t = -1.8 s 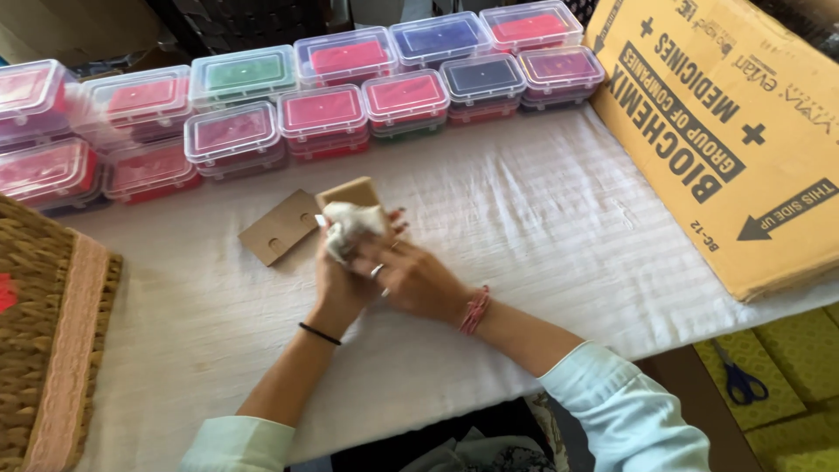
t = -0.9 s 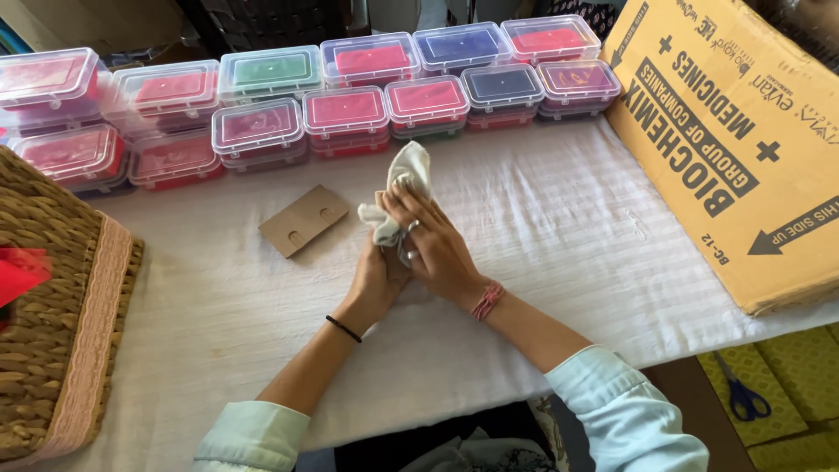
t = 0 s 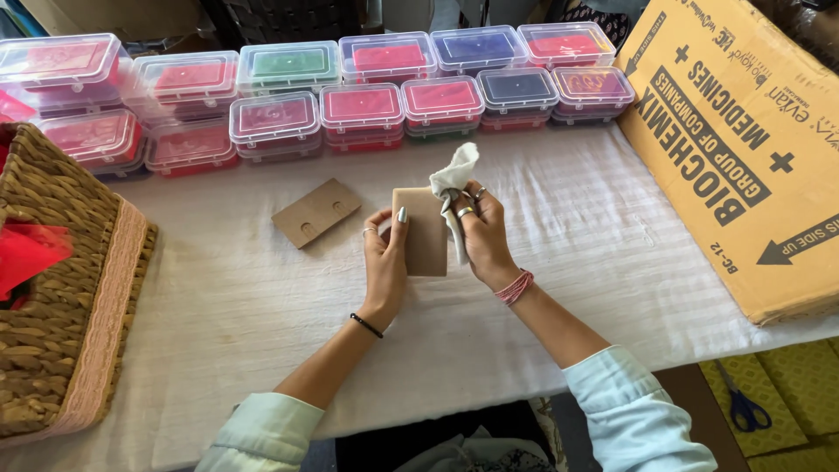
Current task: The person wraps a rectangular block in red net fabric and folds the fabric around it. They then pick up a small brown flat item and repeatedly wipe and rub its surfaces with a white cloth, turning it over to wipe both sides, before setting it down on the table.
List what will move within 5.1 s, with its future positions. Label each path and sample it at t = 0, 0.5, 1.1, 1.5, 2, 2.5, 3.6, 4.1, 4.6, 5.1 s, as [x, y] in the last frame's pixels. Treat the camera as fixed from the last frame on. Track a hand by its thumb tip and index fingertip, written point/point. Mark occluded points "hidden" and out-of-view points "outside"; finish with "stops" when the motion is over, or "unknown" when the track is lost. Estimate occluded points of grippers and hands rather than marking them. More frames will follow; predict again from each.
small flat brown block with two notches: [419, 232] [404, 233] [404, 225] [400, 228] [400, 221] [397, 216] [412, 235] [407, 228] [412, 230] [408, 217]
white wiping cloth: [454, 187] [411, 210] [403, 223] [416, 213] [404, 218] [392, 229] [436, 223] [427, 231] [396, 221] [389, 237]
left hand: [397, 217]/[401, 211] [383, 219]/[412, 210] [377, 215]/[419, 215] [379, 214]/[412, 212] [372, 209]/[416, 209] [369, 209]/[405, 213] [394, 218]/[395, 211] [398, 223]/[375, 195] [386, 225]/[417, 229] [382, 232]/[408, 236]
right hand: [453, 199]/[442, 193] [420, 234]/[406, 195] [413, 250]/[395, 204] [425, 242]/[408, 198] [419, 246]/[400, 224] [412, 258]/[385, 227] [438, 219]/[428, 197] [437, 223]/[439, 207] [419, 245]/[411, 225] [419, 262]/[402, 241]

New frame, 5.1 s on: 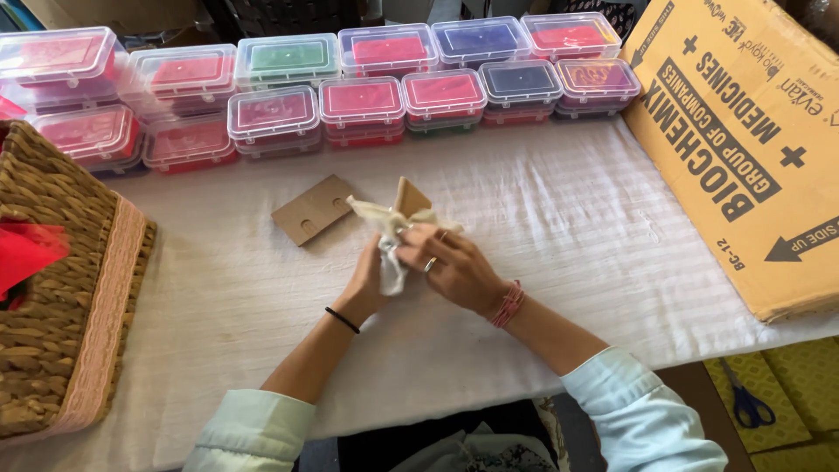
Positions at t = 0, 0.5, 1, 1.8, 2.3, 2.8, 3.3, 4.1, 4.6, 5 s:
small flat brown block with two notches: [410, 214] [415, 214] [418, 204] [404, 198] [410, 204] [401, 226] [404, 237] stops
white wiping cloth: [391, 235] [385, 230] [397, 223] [393, 219] [394, 215] [406, 204] [418, 186] [411, 198] [426, 205] [426, 207]
left hand: [384, 229]/[411, 233] [386, 222]/[417, 223] [387, 224]/[413, 225] [375, 219]/[411, 215] [381, 222]/[407, 215] [365, 214]/[406, 213] [355, 211]/[409, 211] [360, 212]/[412, 216] stops
right hand: [421, 261]/[404, 240] [409, 257]/[387, 253] [409, 254]/[387, 241] [417, 260]/[393, 240] [408, 255]/[387, 236] [412, 258]/[390, 237] [416, 241]/[400, 214] [426, 236]/[408, 216] [434, 230]/[413, 201] [435, 225]/[416, 195]

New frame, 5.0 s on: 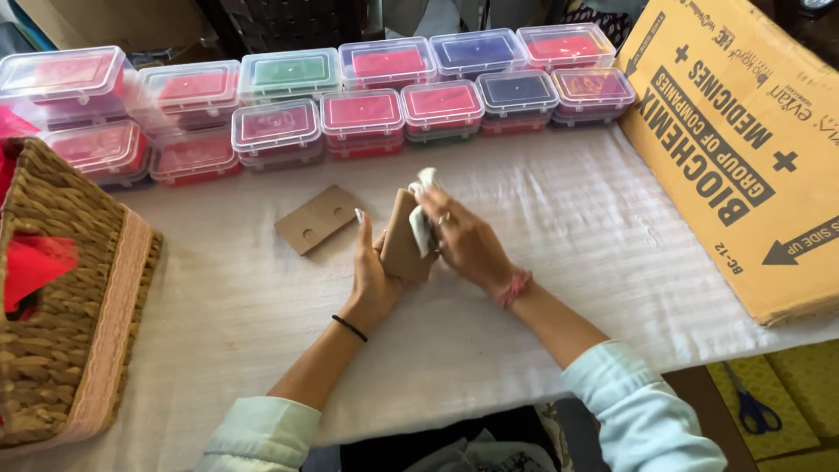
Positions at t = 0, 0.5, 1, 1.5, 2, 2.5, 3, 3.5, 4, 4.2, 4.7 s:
small flat brown block with two notches: [406, 237] [379, 230] [398, 216] [393, 217] [396, 227] [393, 233] [386, 227] [389, 219] [387, 213] [397, 238] [399, 237]
white wiping cloth: [423, 208] [402, 213] [381, 232] [417, 223] [405, 201] [409, 215] [394, 215] [383, 232] [380, 231] [401, 205] [404, 200]
left hand: [357, 215]/[409, 219] [347, 210]/[396, 211] [356, 209]/[401, 214] [368, 213]/[382, 207] [386, 222]/[415, 211] [372, 217]/[408, 213] [361, 212]/[408, 209] [362, 217]/[402, 210] [360, 213]/[401, 215] [372, 218]/[411, 215] [373, 221]/[408, 215]
right hand: [432, 226]/[414, 196] [425, 243]/[401, 219] [407, 267]/[392, 251] [430, 227]/[421, 191] [429, 233]/[408, 194] [427, 240]/[404, 210] [423, 251]/[392, 217] [416, 261]/[380, 230] [418, 259]/[388, 234] [423, 240]/[395, 220] [425, 241]/[398, 219]

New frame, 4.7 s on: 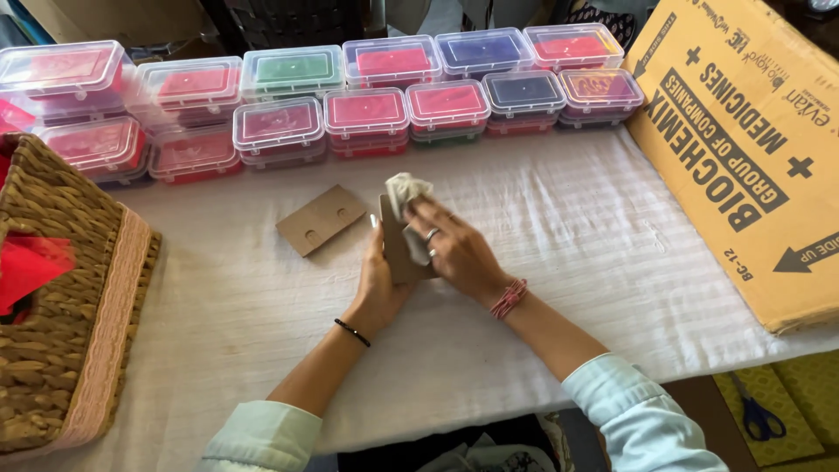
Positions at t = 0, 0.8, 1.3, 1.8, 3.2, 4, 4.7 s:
small flat brown block with two notches: [404, 240] [388, 227] [393, 230] [395, 227] [437, 220] [431, 242] [400, 216]
white wiping cloth: [409, 203] [404, 248] [415, 200] [426, 198] [407, 211] [473, 224] [416, 235]
left hand: [378, 224]/[413, 219] [353, 212]/[403, 207] [361, 214]/[390, 214] [362, 219]/[371, 209] [390, 230]/[413, 216] [413, 231]/[430, 228] [389, 226]/[395, 195]
right hand: [430, 245]/[403, 223] [438, 267]/[420, 260] [434, 249]/[406, 220] [431, 227]/[422, 188] [408, 247]/[406, 192] [482, 190]/[461, 187] [419, 256]/[413, 209]

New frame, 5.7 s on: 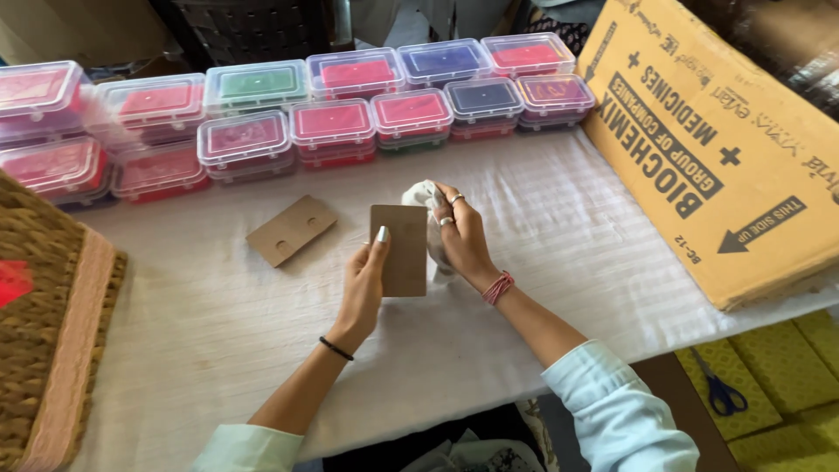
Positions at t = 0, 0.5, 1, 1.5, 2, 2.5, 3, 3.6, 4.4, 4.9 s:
small flat brown block with two notches: [399, 250] [365, 237] [369, 233] [377, 266] [421, 268] [372, 252] [352, 238] [366, 242] [414, 272] [414, 254]
white wiping cloth: [431, 216] [384, 252] [357, 242] [376, 223] [429, 222] [384, 221] [399, 221] [376, 227] [402, 221] [441, 212]
left hand: [382, 239]/[401, 245] [360, 247]/[366, 229] [333, 240]/[379, 225] [335, 238]/[392, 239] [409, 250]/[426, 251] [352, 234]/[371, 233] [319, 233]/[336, 224] [359, 239]/[367, 218] [404, 248]/[411, 256] [397, 239]/[406, 245]
right hand: [437, 211]/[427, 186] [387, 260]/[383, 216] [366, 280]/[347, 233] [375, 272]/[356, 238] [435, 202]/[431, 220] [392, 260]/[367, 226] [416, 249]/[393, 228] [392, 253]/[382, 208] [411, 219]/[410, 217] [458, 188]/[440, 208]

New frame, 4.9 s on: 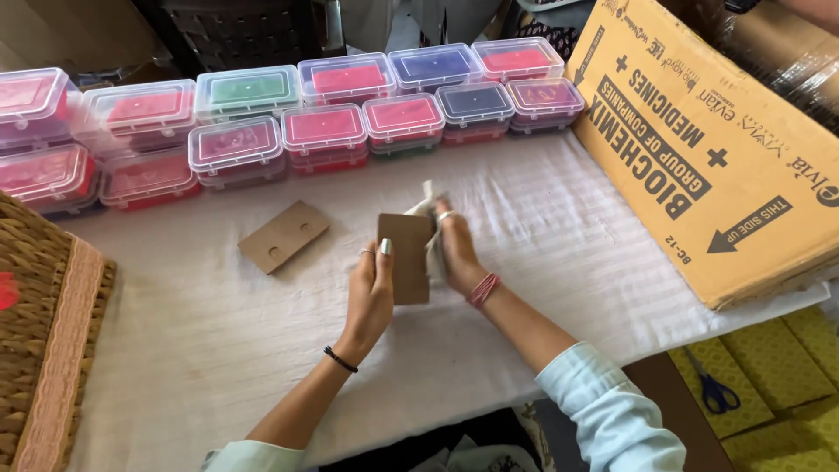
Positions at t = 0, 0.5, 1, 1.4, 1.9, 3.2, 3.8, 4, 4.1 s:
small flat brown block with two notches: [404, 260] [332, 240] [380, 258] [333, 240] [349, 244] [323, 236] [352, 240] [375, 252] [381, 239]
white wiping cloth: [430, 218] [361, 244] [383, 192] [337, 261] [427, 214] [352, 255] [381, 300] [384, 256] [391, 230]
left hand: [386, 245]/[396, 251] [324, 240]/[309, 216] [352, 243]/[381, 229] [294, 225]/[361, 214] [304, 231]/[340, 224] [276, 224]/[333, 198] [331, 244]/[331, 224] [360, 259]/[369, 240] [374, 259]/[385, 240]
right hand: [447, 194]/[429, 214] [371, 268]/[364, 235] [383, 225]/[378, 189] [362, 299]/[324, 277] [427, 238]/[410, 221] [373, 282]/[349, 278] [382, 262]/[375, 224] [387, 259]/[379, 219] [395, 243]/[386, 204]

